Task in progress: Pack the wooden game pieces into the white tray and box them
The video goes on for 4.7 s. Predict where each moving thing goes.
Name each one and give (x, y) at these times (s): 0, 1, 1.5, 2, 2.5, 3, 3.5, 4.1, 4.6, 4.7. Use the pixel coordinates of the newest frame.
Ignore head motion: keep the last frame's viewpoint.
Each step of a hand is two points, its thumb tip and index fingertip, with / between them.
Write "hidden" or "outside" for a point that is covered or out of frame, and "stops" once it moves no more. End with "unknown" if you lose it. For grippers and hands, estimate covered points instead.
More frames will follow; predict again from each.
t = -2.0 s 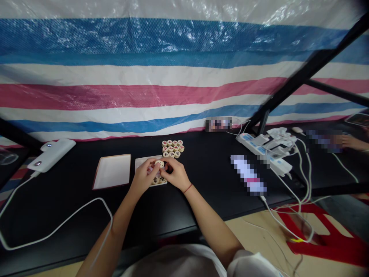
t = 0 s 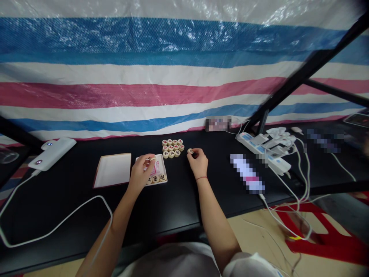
round wooden chess piece: (151, 159) (168, 157) (184, 153) stops
left hand: (153, 161)/(154, 157) (161, 168)/(162, 160) (159, 167)/(161, 161) (156, 165)/(158, 163) (147, 163)/(149, 162) (147, 164)/(149, 163) (146, 164)/(149, 163) (144, 170)/(145, 171) (145, 173)/(144, 179) (145, 174)/(144, 180)
right hand: (189, 153)/(191, 151) (168, 162)/(167, 155) (184, 156)/(184, 152) (183, 156)/(183, 154) (184, 156)/(185, 155) (184, 157)/(184, 154) (183, 156)/(183, 153) (161, 163)/(161, 170) (165, 166)/(161, 167) (165, 166)/(161, 167)

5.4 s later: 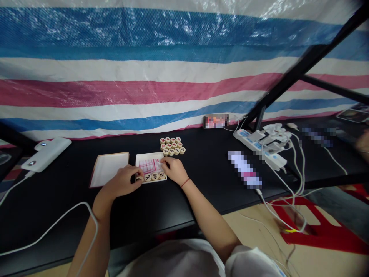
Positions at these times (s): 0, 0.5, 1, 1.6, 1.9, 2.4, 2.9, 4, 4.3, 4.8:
round wooden chess piece: hidden (151, 166) (168, 160) hidden hidden hidden hidden hidden hidden hidden
round wooden chess piece: (139, 178) (149, 164) (144, 167) (154, 163) (167, 159) stops
round wooden chess piece: hidden hidden hidden hidden hidden hidden hidden hidden (147, 171) (173, 156)
round wooden chess piece: (148, 178) (148, 178) (148, 178) (148, 178) (148, 178) (148, 178) (148, 178) (145, 178) (146, 169) (146, 162)
left hand: (141, 180)/(142, 179) (152, 165)/(150, 161) (148, 166)/(147, 166) (153, 168)/(152, 161) (151, 167)/(152, 161) (150, 166)/(151, 163) (150, 166)/(151, 164) (146, 178)/(145, 179) (149, 172)/(148, 170) (148, 164)/(146, 160)
right hand: (164, 163)/(160, 165) (153, 168)/(150, 163) (170, 162)/(169, 161) (158, 165)/(155, 162) (168, 160)/(166, 157) (168, 162)/(165, 157) (168, 162)/(166, 158) (162, 164)/(162, 171) (161, 165)/(157, 163) (173, 158)/(172, 156)

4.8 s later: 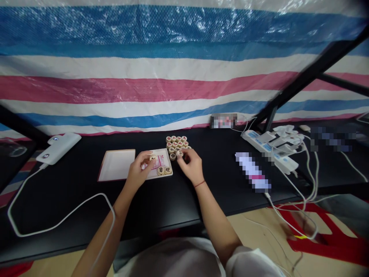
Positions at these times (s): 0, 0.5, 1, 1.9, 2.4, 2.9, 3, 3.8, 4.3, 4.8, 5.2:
round wooden chess piece: (153, 158) (157, 161) (180, 156) (182, 155) (182, 155) (181, 155) (180, 154) stops
round wooden chess piece: hidden hidden hidden hidden hidden hidden hidden (160, 167) (185, 155) (184, 157) hidden
round wooden chess piece: (161, 171) (161, 171) (161, 171) (161, 171) (161, 171) (159, 172) (159, 172) (159, 164) (150, 157) (161, 164) (171, 160)
left hand: (154, 161)/(152, 157) (158, 164)/(158, 157) (167, 176)/(166, 166) (166, 176)/(166, 172) (165, 176)/(166, 172) (162, 172)/(161, 173) (162, 173)/(161, 174) (161, 166)/(160, 162) (155, 159)/(151, 153) (162, 166)/(161, 160) (167, 171)/(166, 160)
right hand: (179, 157)/(179, 154) (173, 161)/(173, 156) (179, 158)/(177, 153) (183, 158)/(180, 153) (183, 158)/(181, 153) (182, 158)/(182, 156) (181, 158)/(181, 156) (164, 171)/(161, 163) (183, 158)/(184, 155) (178, 160)/(178, 156) (174, 162)/(174, 157)

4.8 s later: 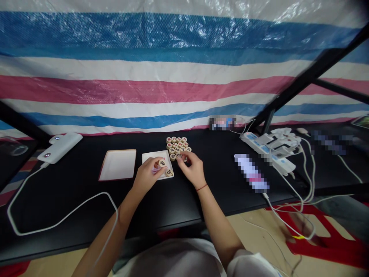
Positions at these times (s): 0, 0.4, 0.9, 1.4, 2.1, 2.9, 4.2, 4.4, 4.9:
round wooden chess piece: (162, 163) (172, 159) (186, 158) stops
round wooden chess piece: hidden hidden hidden hidden hidden (183, 156) (191, 159) hidden hidden
round wooden chess piece: (169, 172) (169, 172) (169, 172) (169, 172) (166, 173) (161, 161) (193, 155) stops
left hand: (163, 166)/(162, 160) (167, 171)/(167, 160) (169, 176)/(169, 170) (168, 175)/(169, 173) (168, 174)/(167, 172) (162, 164)/(161, 160) (169, 175)/(168, 166) (169, 177)/(169, 174) (169, 177)/(169, 175)
right hand: (178, 160)/(179, 157) (175, 162)/(175, 157) (185, 160)/(186, 155) (184, 158)/(185, 157) (168, 165)/(168, 172) (182, 159)/(182, 152) (191, 158)/(191, 152) (192, 160)/(190, 156) (191, 159)/(189, 156)

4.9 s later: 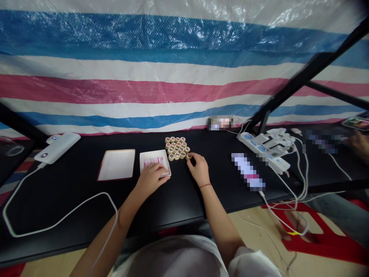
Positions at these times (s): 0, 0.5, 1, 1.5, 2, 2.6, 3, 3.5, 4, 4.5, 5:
white tray: (155, 164) (155, 163) (154, 165) (156, 163) (154, 152) stops
folded red-and-white game board sheet: (155, 162) (155, 162) (152, 165) (170, 160) (189, 175) (183, 172) (182, 171) (185, 172) stops
left hand: (168, 176)/(168, 174) (169, 175)/(167, 172) (150, 178)/(143, 166) (147, 178)/(145, 175) (148, 177)/(147, 175) (146, 167)/(143, 167) (146, 166)/(145, 165) (148, 172)/(147, 173) stops
right hand: (189, 159)/(187, 156) (189, 158)/(189, 156) (155, 162)/(152, 158) (173, 158)/(169, 157) (189, 176)/(186, 171) (179, 175)/(179, 171) (173, 175)/(170, 169) (153, 176)/(155, 177) stops

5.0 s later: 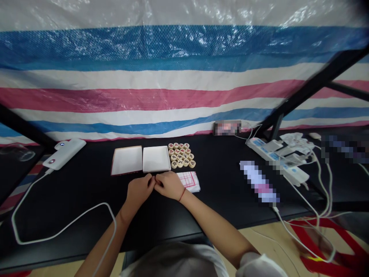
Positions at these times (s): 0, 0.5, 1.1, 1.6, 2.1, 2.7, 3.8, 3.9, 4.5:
white tray: (156, 158) (156, 158) (156, 158) (156, 158) (156, 159) (157, 169) stops
folded red-and-white game board sheet: (189, 182) (189, 182) (189, 182) (189, 182) (186, 181) (166, 172) (156, 170) stops
round wooden chess piece: (171, 145) (171, 145) (171, 145) (171, 145) (171, 145) (171, 145) hidden hidden (158, 155)
left hand: (152, 178)/(149, 183) (152, 178)/(149, 184) (151, 179)/(148, 185) (151, 178)/(149, 185) (153, 174)/(155, 169) (154, 187)/(159, 182) (152, 164)/(150, 155) (152, 165)/(151, 156) (150, 162)/(149, 151)
right hand: (156, 182)/(159, 186) (156, 182)/(159, 186) (154, 182)/(158, 185) (155, 182)/(158, 186) (184, 188)/(181, 178) (170, 175)/(167, 175) (168, 145)/(167, 142) (167, 146)/(167, 144) (151, 156)/(150, 150)

